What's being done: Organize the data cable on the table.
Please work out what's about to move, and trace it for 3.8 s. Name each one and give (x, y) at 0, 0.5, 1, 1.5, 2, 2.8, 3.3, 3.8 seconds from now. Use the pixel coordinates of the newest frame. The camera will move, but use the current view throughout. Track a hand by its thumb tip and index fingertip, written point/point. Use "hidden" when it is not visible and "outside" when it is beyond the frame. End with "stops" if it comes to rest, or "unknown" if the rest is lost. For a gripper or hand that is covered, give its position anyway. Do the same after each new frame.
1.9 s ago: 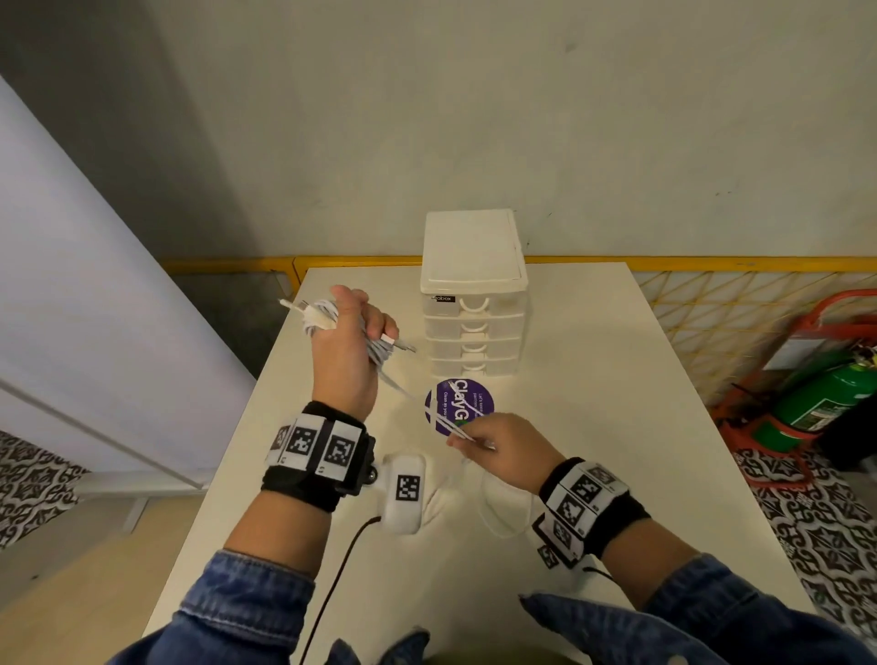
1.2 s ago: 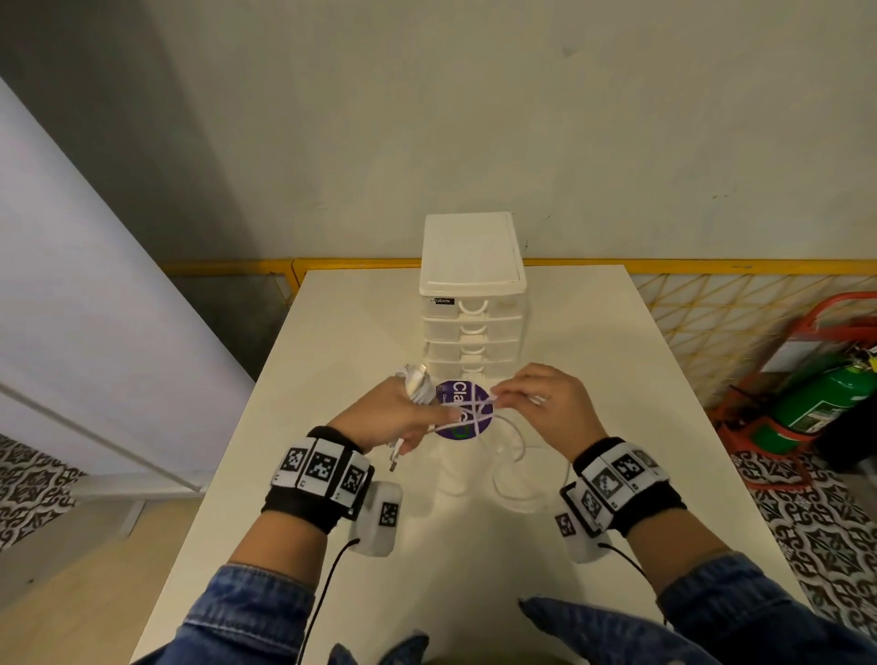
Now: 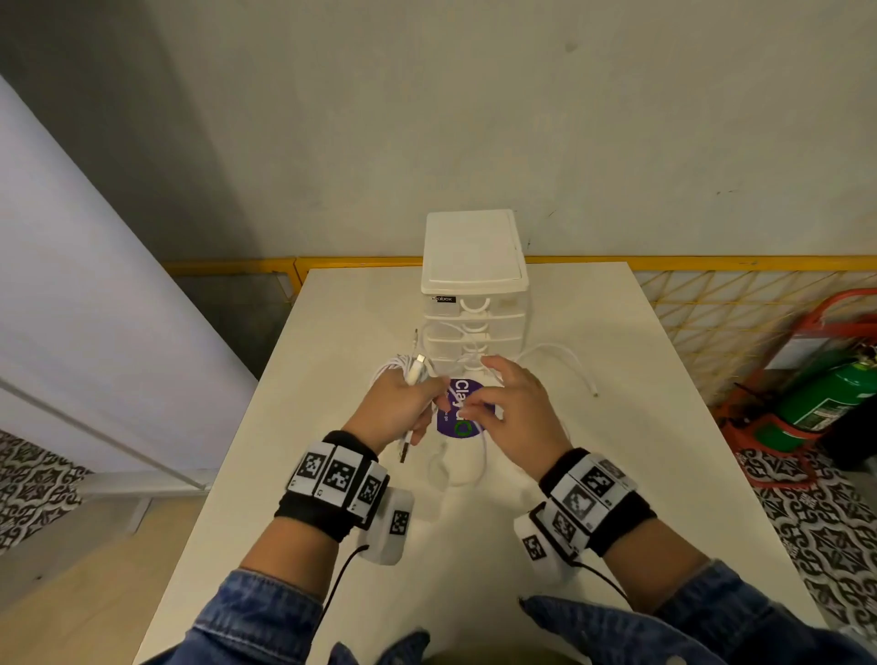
white data cable: (414, 370) (348, 354) (417, 375) (407, 368) (376, 355) (428, 391) (442, 370) (374, 337)
left hand: (445, 377)/(442, 408) (375, 344)/(376, 363) (444, 381)/(431, 417) (436, 377)/(438, 398) (412, 362)/(418, 380) (464, 395)/(455, 438) (453, 332)/(447, 363) (342, 285)/(372, 302)
right hand: (461, 411)/(464, 409) (584, 441)/(586, 430) (457, 400)/(446, 399) (472, 378)/(461, 386) (533, 415)/(526, 422) (485, 366)/(476, 375) (480, 399)/(483, 421) (448, 446)/(435, 424)

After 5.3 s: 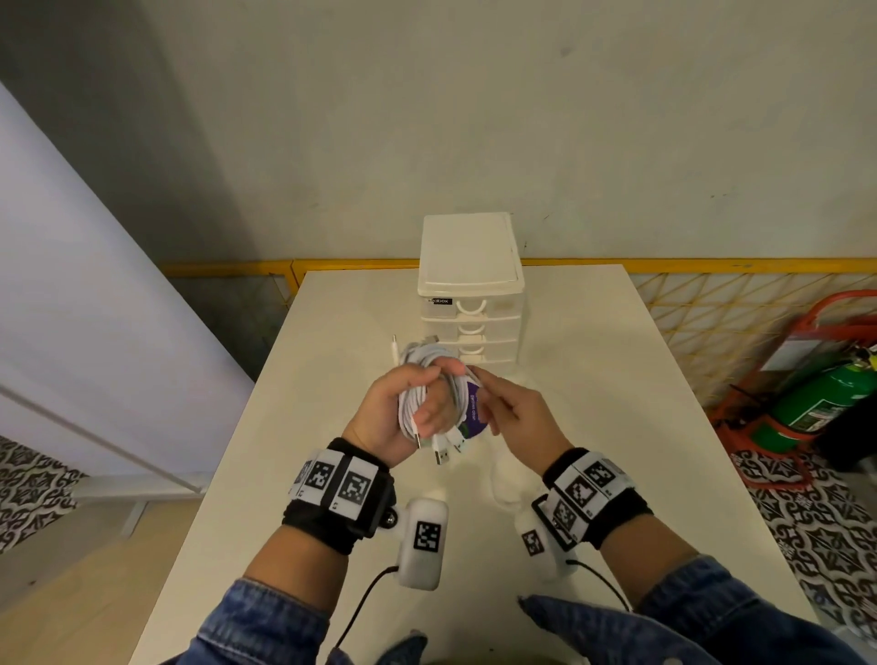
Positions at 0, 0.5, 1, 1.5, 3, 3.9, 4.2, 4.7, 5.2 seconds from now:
white data cable: (432, 391) (348, 345) (269, 352) (403, 407) (369, 376) (433, 442) (445, 452) (474, 424) (457, 427)
left hand: (447, 370)/(473, 371) (317, 285)/(332, 304) (327, 319)/(312, 311) (416, 367)/(434, 428) (431, 364)/(414, 388) (415, 346)/(471, 444) (440, 353)/(464, 453) (483, 408)/(474, 396) (459, 394)/(464, 376)
right hand: (483, 391)/(464, 363) (470, 435)/(455, 433) (452, 441)/(437, 444) (463, 378)/(447, 378) (420, 422)/(411, 421) (420, 420)/(417, 413) (428, 423)/(428, 410) (471, 366)/(471, 375) (470, 374)/(457, 383)

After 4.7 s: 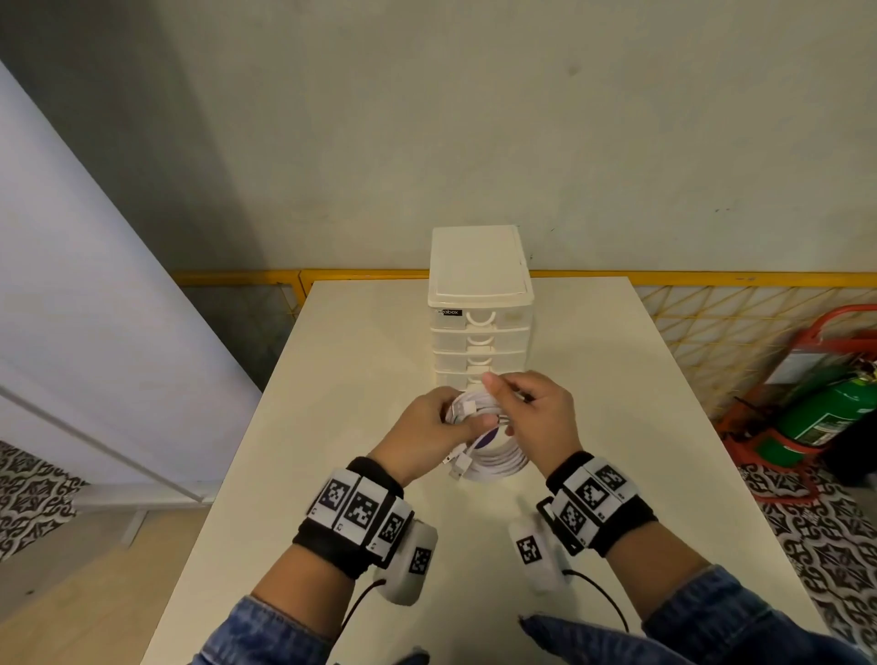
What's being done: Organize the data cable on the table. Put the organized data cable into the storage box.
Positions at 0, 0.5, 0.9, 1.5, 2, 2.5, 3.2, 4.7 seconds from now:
white data cable: (486, 436) (469, 438) (461, 436) (459, 442) (510, 401) (533, 362) (586, 305) (561, 333)
translucent plastic drawer with black label: (481, 317) (481, 317) (481, 317) (481, 317) (481, 317) (481, 317) (480, 319) (483, 345)
left hand: (495, 420)/(486, 408) (471, 406)/(476, 388) (467, 438)/(468, 388) (466, 412)/(465, 385) (511, 363)/(509, 355) (535, 307)/(521, 313) (484, 320)/(486, 327) (481, 381)/(485, 386)
right hand: (484, 377)/(483, 387) (482, 385)/(468, 394) (468, 379)/(463, 386) (441, 441)/(446, 419) (506, 347)/(504, 368) (539, 287)/(523, 329) (545, 258)/(589, 279) (521, 284)/(564, 313)

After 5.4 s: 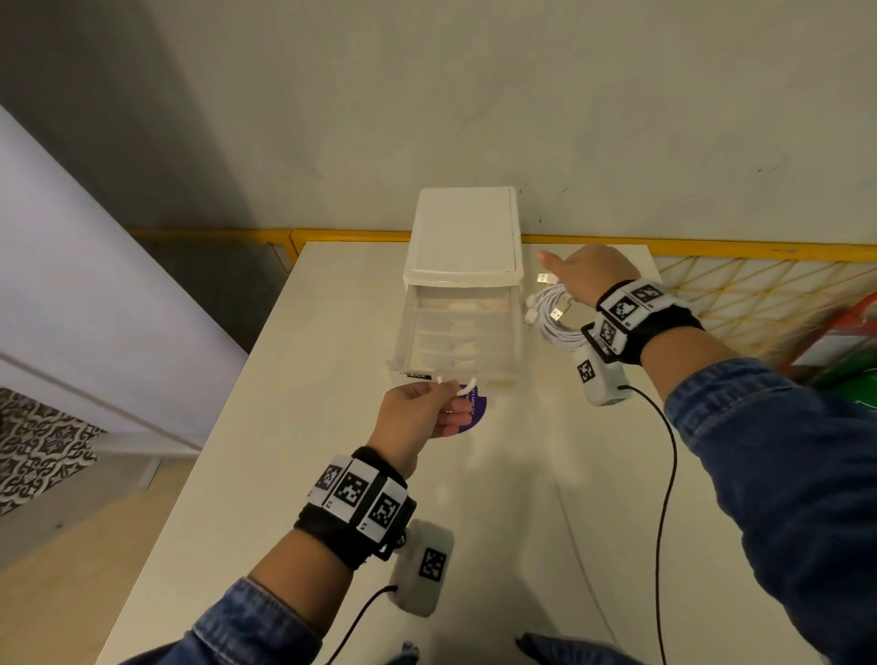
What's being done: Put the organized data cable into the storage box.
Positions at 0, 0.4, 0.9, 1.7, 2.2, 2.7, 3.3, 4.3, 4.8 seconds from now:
white data cable: (559, 314) (520, 274) (458, 332) (466, 333) (465, 330) (459, 331) (454, 328) (457, 302) (457, 301)
translucent plastic drawer with black label: (459, 339) (460, 339) (449, 339) (455, 343) (459, 340) (457, 341) (451, 341) (453, 317) (454, 315)
left hand: (455, 383)/(462, 394) (395, 367)/(393, 387) (405, 346)/(413, 346) (451, 343)/(404, 305) (465, 358)/(425, 305) (449, 358)/(419, 298) (427, 262)/(400, 271) (431, 261)/(430, 277) (431, 260)/(429, 275)
right hand: (535, 249)/(579, 285) (517, 181)/(550, 243) (442, 266)/(462, 314) (464, 309)/(473, 301) (488, 321)/(483, 310) (483, 344)/(474, 304) (479, 388)/(464, 328) (498, 349)/(456, 317) (481, 338)/(469, 326)

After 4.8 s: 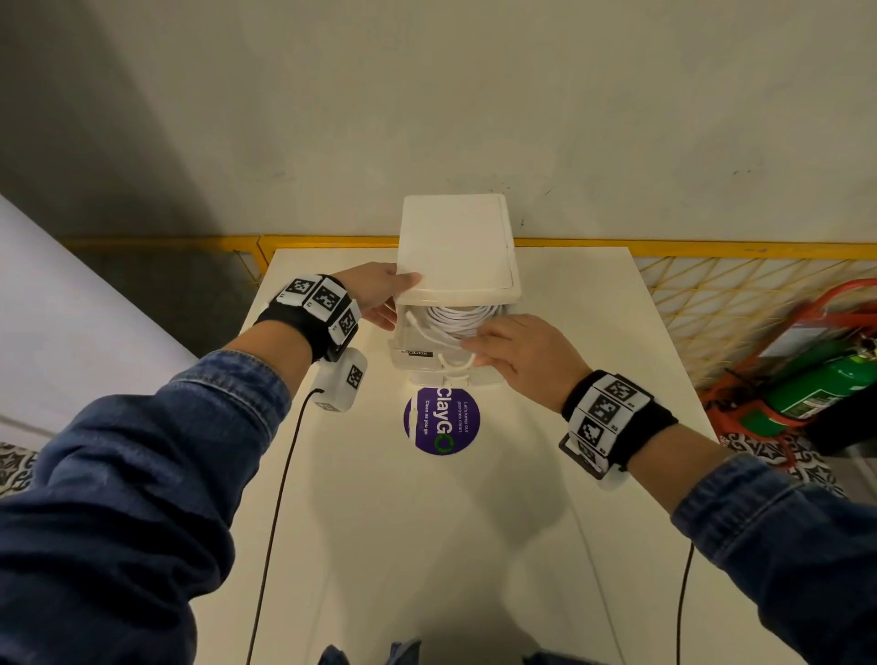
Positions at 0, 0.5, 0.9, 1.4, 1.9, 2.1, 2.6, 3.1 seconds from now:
white data cable: (452, 322) (459, 320) (457, 319) (444, 322) (433, 323) (436, 324) (455, 326) hidden
translucent plastic drawer with black label: (449, 337) (451, 337) (450, 339) (451, 340) (444, 344) (444, 344) (449, 344) (459, 322)
right hand: (480, 361)/(466, 348) (475, 359)/(467, 338) (481, 357)/(458, 344) (455, 336)/(455, 340) (447, 344)/(446, 356) (453, 337)/(451, 350) (475, 374)/(460, 353) (485, 318)/(488, 280)

